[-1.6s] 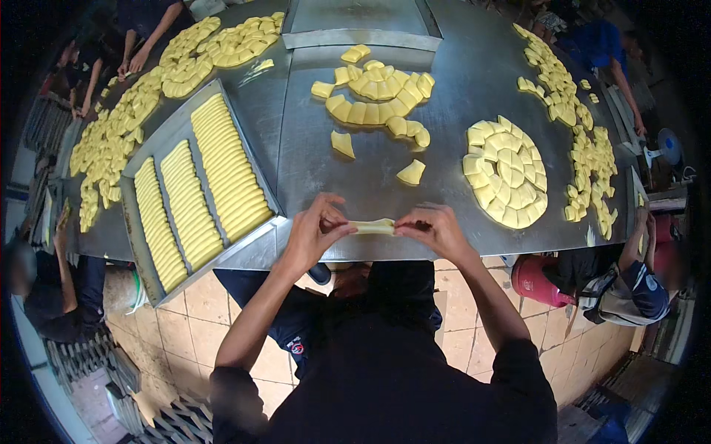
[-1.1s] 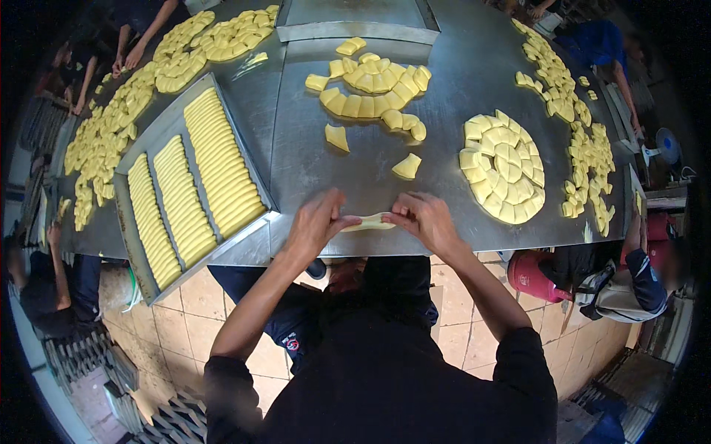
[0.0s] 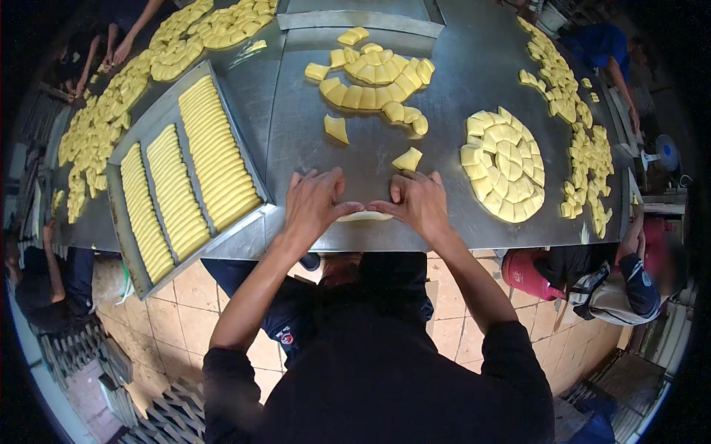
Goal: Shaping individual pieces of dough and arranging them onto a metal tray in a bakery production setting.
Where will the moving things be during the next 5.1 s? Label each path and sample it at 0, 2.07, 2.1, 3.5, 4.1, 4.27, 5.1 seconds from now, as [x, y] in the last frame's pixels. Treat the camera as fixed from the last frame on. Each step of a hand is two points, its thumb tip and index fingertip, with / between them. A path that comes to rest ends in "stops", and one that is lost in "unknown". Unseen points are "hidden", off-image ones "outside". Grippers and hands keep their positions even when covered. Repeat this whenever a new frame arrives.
yellow dough piece: [364, 215] [353, 195] [352, 193] stops
yellow dough piece: [336, 129] [336, 129] [336, 129] [349, 202] [347, 210] [353, 216] [358, 227]
left hand: [361, 205]/[337, 193] [346, 208]/[349, 189] [344, 205]/[347, 186] [348, 204]/[341, 176] [355, 213]/[360, 196] [349, 218]/[356, 198] [347, 221]/[348, 213]
right hand: [379, 204]/[398, 200] [374, 204]/[364, 187] [375, 203]/[364, 185] [361, 217]/[356, 185] [368, 210]/[364, 196] [373, 214]/[368, 195] [376, 223]/[371, 211]

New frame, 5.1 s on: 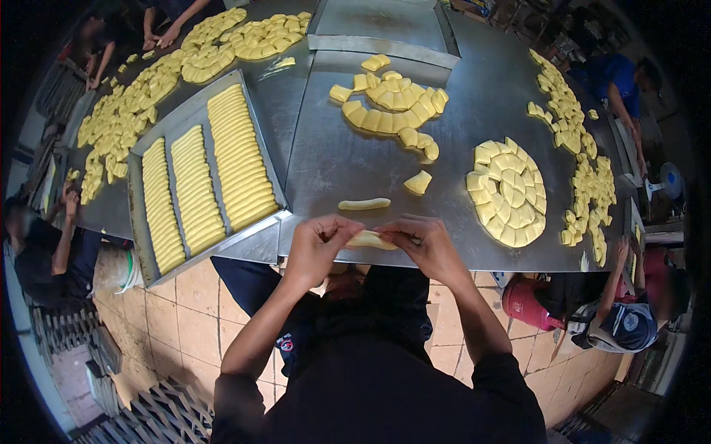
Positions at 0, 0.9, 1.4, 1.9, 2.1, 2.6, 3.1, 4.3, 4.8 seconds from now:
left hand: [358, 234]/[359, 227] [362, 235]/[340, 221] [365, 245]/[353, 225] [364, 246]/[355, 226] [363, 232]/[343, 220] [368, 237]/[351, 224] [366, 232]/[339, 222] [346, 223]/[326, 223] [339, 215]/[344, 200]
right hand: [385, 237]/[381, 226] [386, 227]/[404, 219] [384, 243]/[397, 236] [385, 244]/[394, 241] [391, 231]/[405, 226] [381, 236]/[397, 232] [376, 232]/[396, 225] [391, 221]/[413, 218] [392, 210]/[384, 200]

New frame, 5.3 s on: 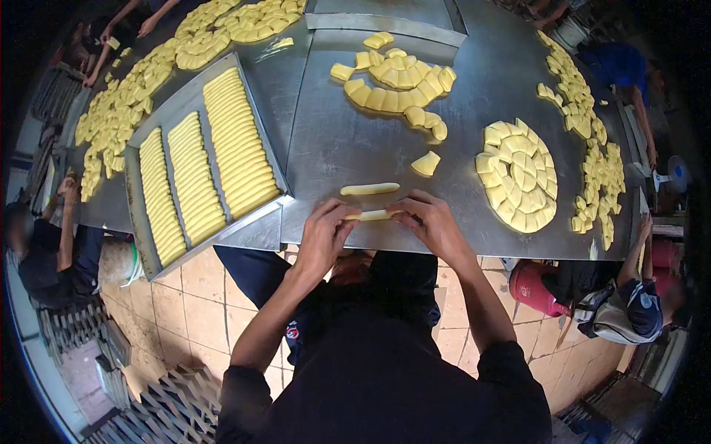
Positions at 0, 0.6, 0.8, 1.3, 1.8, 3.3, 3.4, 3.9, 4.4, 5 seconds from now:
yellow dough piece: [371, 215] [369, 196] [363, 189] stops
yellow dough piece: [425, 164] [425, 164] [425, 164] [425, 164] [382, 199] [367, 221] [369, 229] [371, 231] [371, 225] [372, 225]
left hand: [354, 223]/[357, 208] [357, 198]/[362, 179] [343, 196]/[347, 177] [399, 218]/[400, 175] [380, 210]/[375, 183] [362, 217]/[364, 213] [358, 220]/[359, 209] [365, 222]/[347, 210] [363, 218]/[344, 209] [367, 224]/[351, 209]
right hand: [397, 220]/[392, 207] [390, 197]/[380, 176] [398, 194]/[382, 174] [430, 167]/[428, 147] [395, 211]/[389, 191] [373, 219]/[371, 206] [377, 224]/[377, 215] [375, 213]/[389, 206] [388, 225]/[397, 218] [384, 225]/[391, 217]

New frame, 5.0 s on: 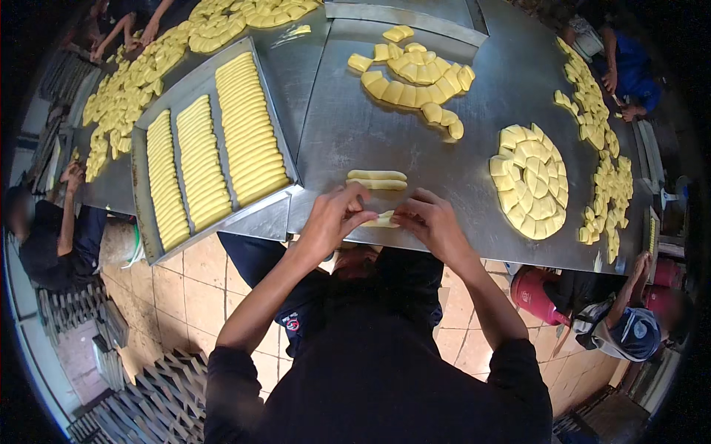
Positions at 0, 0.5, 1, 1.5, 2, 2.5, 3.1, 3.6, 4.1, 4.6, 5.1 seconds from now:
yellow dough piece: [377, 174] [377, 174] [377, 174] [377, 174] [377, 174] [377, 174] [372, 175] [369, 179] [186, 140] [184, 93] [190, 98]
yellow dough piece: [377, 184] [377, 184] [377, 184] [377, 184] [377, 184] [377, 184] [368, 183] [359, 189] [165, 152] [183, 98] [188, 102]
yellow dough piece: [382, 220] [382, 215] [381, 213] [381, 215] [379, 212] [375, 206] [364, 193] [353, 199] [144, 164] [178, 102] [184, 106]
left hand: [377, 218]/[362, 202] [379, 218]/[363, 203] [380, 207]/[351, 193] [380, 207]/[346, 191] [367, 202]/[337, 194] [361, 213]/[364, 199] [355, 193]/[360, 167] [371, 182]/[368, 168] [199, 162]/[210, 143] [188, 103]/[187, 94] [193, 110]/[188, 105]
right hand: [394, 220]/[402, 214] [400, 221]/[405, 215] [392, 211]/[412, 204] [387, 211]/[414, 207] [399, 202]/[425, 201] [402, 217]/[398, 202] [407, 196]/[402, 161] [399, 187]/[400, 177] [253, 130]/[242, 117] [209, 89]/[203, 80] [218, 89]/[214, 84]

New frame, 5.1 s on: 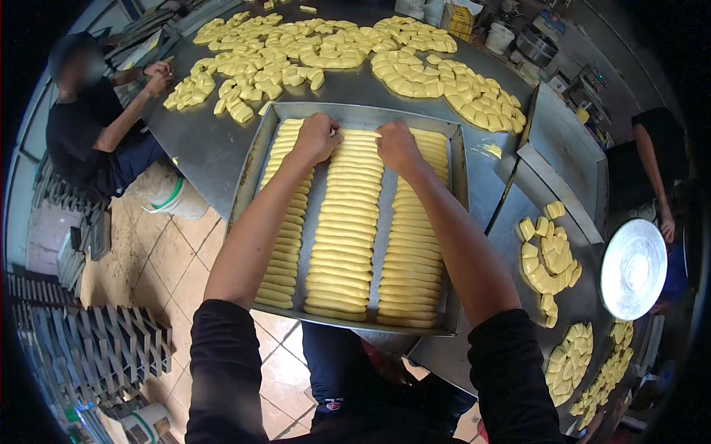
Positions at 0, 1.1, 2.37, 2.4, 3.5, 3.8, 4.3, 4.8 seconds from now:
yellow dough piece: [358, 132] hidden [392, 148] stops
yellow dough piece: [358, 139] hidden [388, 152] stops
yellow dough piece: [358, 144] hidden [386, 157] stops
yellow dough piece: [551, 317] [548, 313] [504, 365] [503, 365] [509, 372] [501, 373] [478, 364] [480, 363]
left hand: [339, 138]/[334, 127] [394, 149]/[396, 120] [499, 366]/[506, 352] [498, 370]/[506, 357] [501, 374]/[510, 364] [497, 360]/[504, 352] [475, 356]/[476, 347] [475, 354]/[479, 337]
right hand: [379, 138]/[376, 129] [547, 312]/[557, 303] [499, 373]/[510, 356] [495, 372]/[505, 355] [508, 371]/[517, 359] [507, 375]/[508, 363] [485, 364]/[489, 355] [489, 361]/[500, 358]

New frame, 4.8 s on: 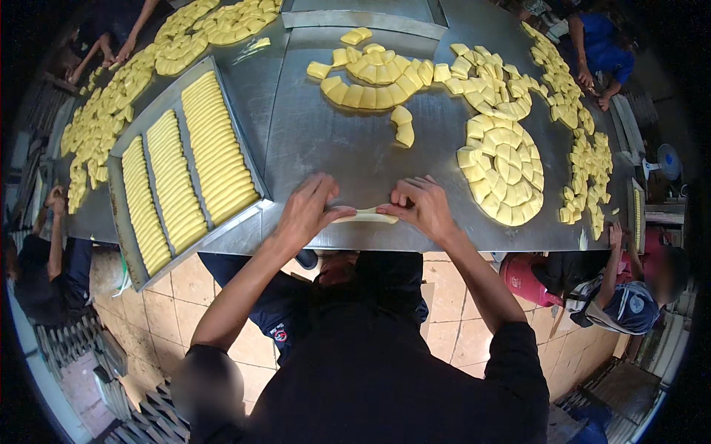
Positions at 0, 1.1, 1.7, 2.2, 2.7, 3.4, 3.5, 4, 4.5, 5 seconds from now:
yellow dough piece: [366, 216] [367, 218] [368, 216] [365, 213] [364, 208] [369, 204] [365, 202] [349, 209] [154, 122] [167, 117]
left hand: [352, 211]/[334, 191] [360, 197]/[339, 186] [361, 203]/[339, 191] [362, 206]/[336, 191] [357, 201]/[329, 187] [344, 193]/[325, 187] [341, 193]/[334, 185] [331, 225]/[334, 210] [147, 134]/[144, 125] [158, 124]/[158, 118]
right hand: [385, 210]/[397, 201] [388, 199]/[409, 197] [383, 202]/[402, 197] [374, 201]/[399, 198] [367, 202]/[395, 198] [388, 194]/[410, 189] [386, 196]/[396, 191] [369, 207]/[358, 195] [163, 118]/[156, 114] [179, 104]/[176, 106]

